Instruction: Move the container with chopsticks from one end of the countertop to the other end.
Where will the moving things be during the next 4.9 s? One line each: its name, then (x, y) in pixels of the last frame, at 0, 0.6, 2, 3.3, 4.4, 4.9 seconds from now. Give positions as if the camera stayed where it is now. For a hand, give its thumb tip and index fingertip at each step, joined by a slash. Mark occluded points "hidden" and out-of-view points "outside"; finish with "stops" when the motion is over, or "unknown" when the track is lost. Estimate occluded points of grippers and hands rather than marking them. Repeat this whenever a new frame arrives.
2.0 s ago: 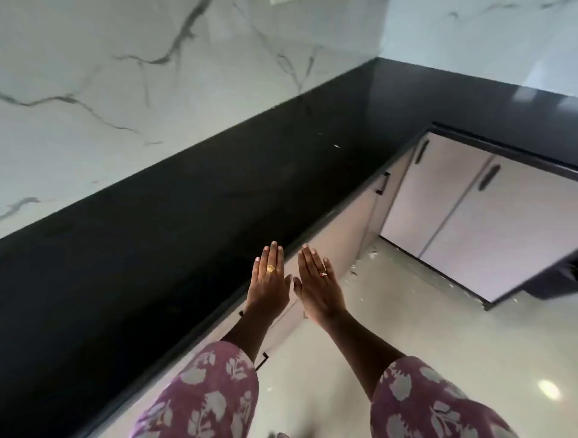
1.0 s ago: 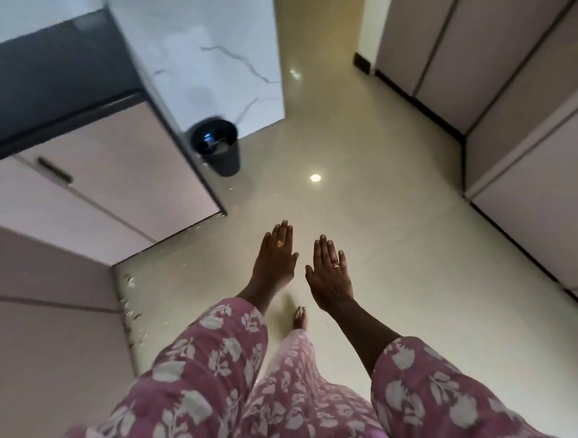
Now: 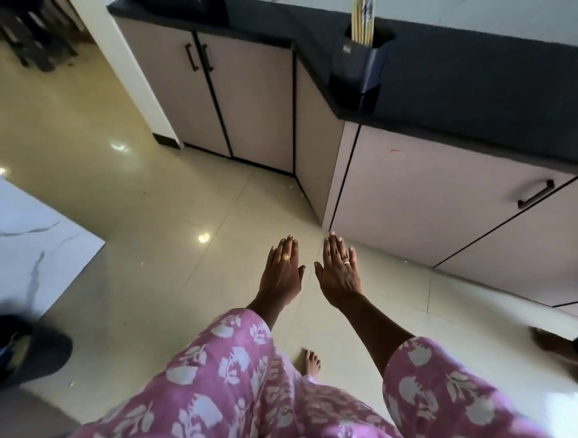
dark ribbed plastic container: (360, 60) (360, 60) (341, 130) outside hidden hidden
left hand: (303, 261)/(293, 234) (335, 110)/(318, 98) (319, 126)/(312, 127) outside unknown
right hand: (318, 259)/(329, 233) (357, 116)/(377, 99) (354, 130)/(365, 132) outside unknown

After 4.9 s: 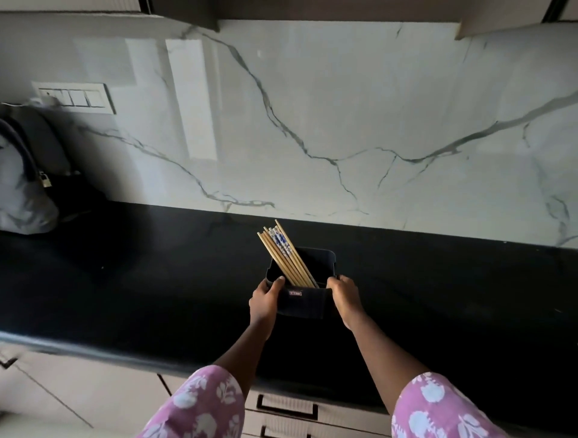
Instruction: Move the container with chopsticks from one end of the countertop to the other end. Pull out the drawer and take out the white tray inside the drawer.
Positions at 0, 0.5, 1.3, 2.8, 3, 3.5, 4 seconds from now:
pink drawer with black handle: (287, 405) (287, 405) (287, 405) outside outside outside outside
left hand: (280, 277)/(284, 281) (281, 266)/(284, 273) (288, 374)/(290, 373) outside outside outside outside
right hand: (329, 283)/(327, 288) (326, 275)/(322, 280) (311, 400)/(305, 388) outside outside outside outside/(319, 434)

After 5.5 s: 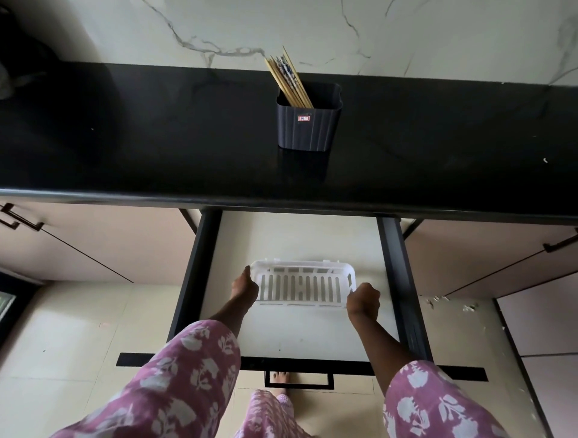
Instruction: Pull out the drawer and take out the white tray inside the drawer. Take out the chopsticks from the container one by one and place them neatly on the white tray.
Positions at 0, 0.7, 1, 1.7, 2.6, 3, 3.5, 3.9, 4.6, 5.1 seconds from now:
dark ribbed plastic container: (308, 119) (308, 119) (307, 119) (341, 125) (336, 121) stops
wooden chopstick with blue-white end: hidden hidden hidden hidden hidden (330, 92) (341, 57) (342, 41) (294, 276) (303, 280)
left hand: (242, 287)/(246, 263) (263, 179)/(246, 164) (271, 178)/(250, 161) (272, 178)/(250, 161) (272, 178)/(250, 160) (272, 178)/(250, 160) (272, 178)/(251, 161) (260, 181)/(251, 162) stops
right hand: (359, 295)/(357, 297) (320, 137)/(326, 108) (329, 112)/(324, 113) (364, 119)/(357, 121) (335, 98)/(336, 96) (334, 102)/(336, 100) (338, 60)/(343, 61) (334, 54)/(334, 49) (307, 274)/(304, 275) (300, 277)/(294, 280)

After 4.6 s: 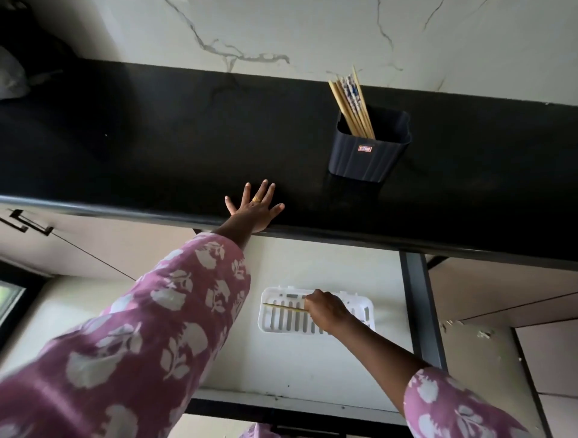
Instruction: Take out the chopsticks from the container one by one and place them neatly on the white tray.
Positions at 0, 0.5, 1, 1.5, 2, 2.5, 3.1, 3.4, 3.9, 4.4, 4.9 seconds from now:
wooden chopstick with blue-white end: hidden hidden hidden hidden (358, 109) (379, 63) (322, 230) (309, 309) (314, 309) stops
right hand: (323, 310)/(320, 312) (314, 309)/(307, 310) (320, 312)/(315, 311) (349, 127)/(348, 138) (363, 100)/(359, 105) (381, 60)/(381, 69) (319, 232)/(319, 230) (309, 303)/(306, 303) (311, 312)/(306, 315) (321, 309)/(313, 308) (322, 292)/(318, 299)

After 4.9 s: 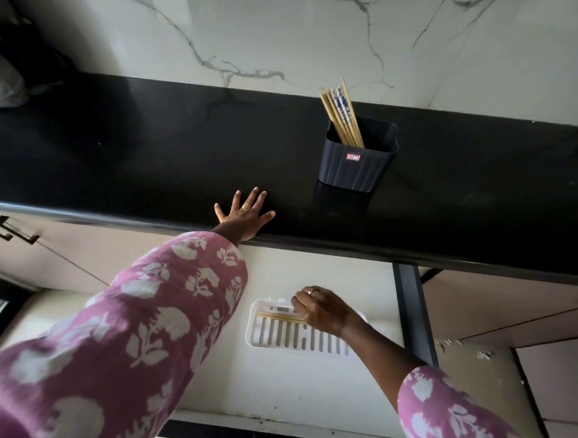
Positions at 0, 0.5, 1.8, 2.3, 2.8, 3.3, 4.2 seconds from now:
wooden chopstick with blue-white end: hidden (355, 120) (400, 44) (304, 259) (307, 329) (307, 323) (307, 323)
right hand: (312, 304)/(308, 311) (348, 144)/(351, 154) (390, 65)/(390, 62) (309, 262)/(304, 258) (309, 321)/(305, 323) (316, 327)/(309, 326) (351, 128)/(358, 127)

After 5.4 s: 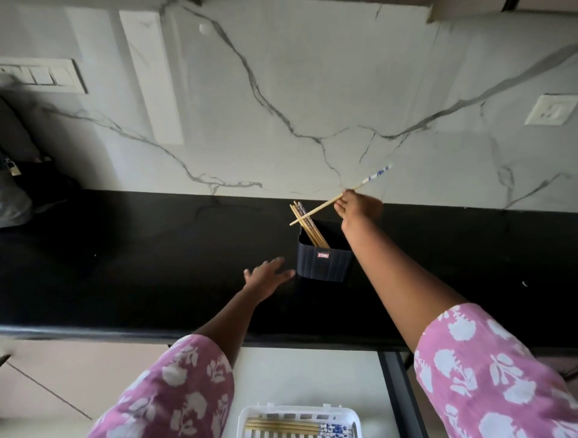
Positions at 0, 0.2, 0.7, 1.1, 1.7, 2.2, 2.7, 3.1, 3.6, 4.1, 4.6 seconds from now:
wooden chopstick with blue-white end: (340, 196) (336, 216) (314, 253) (305, 315) (297, 431) stops
wooden chopstick with blue-white end: hidden hidden hidden hidden hidden hidden hidden hidden (316, 229) (315, 228) (331, 203)
left hand: (292, 271)/(280, 257) (309, 230)/(303, 215) (297, 234)/(304, 241) (269, 259)/(278, 272) (273, 321)/(250, 297) (273, 323)/(251, 297) (270, 322)/(250, 297) (272, 323)/(252, 299) (272, 321)/(251, 297) stops
right hand: (342, 192)/(339, 195) (339, 217)/(338, 216) (322, 257)/(318, 252) (303, 318)/(301, 313) (308, 433)/(302, 435) (295, 434)/outside outside/(299, 434) (321, 282)/(318, 288) (318, 229)/(326, 227) (314, 234)/(319, 232) (328, 203)/(331, 202)

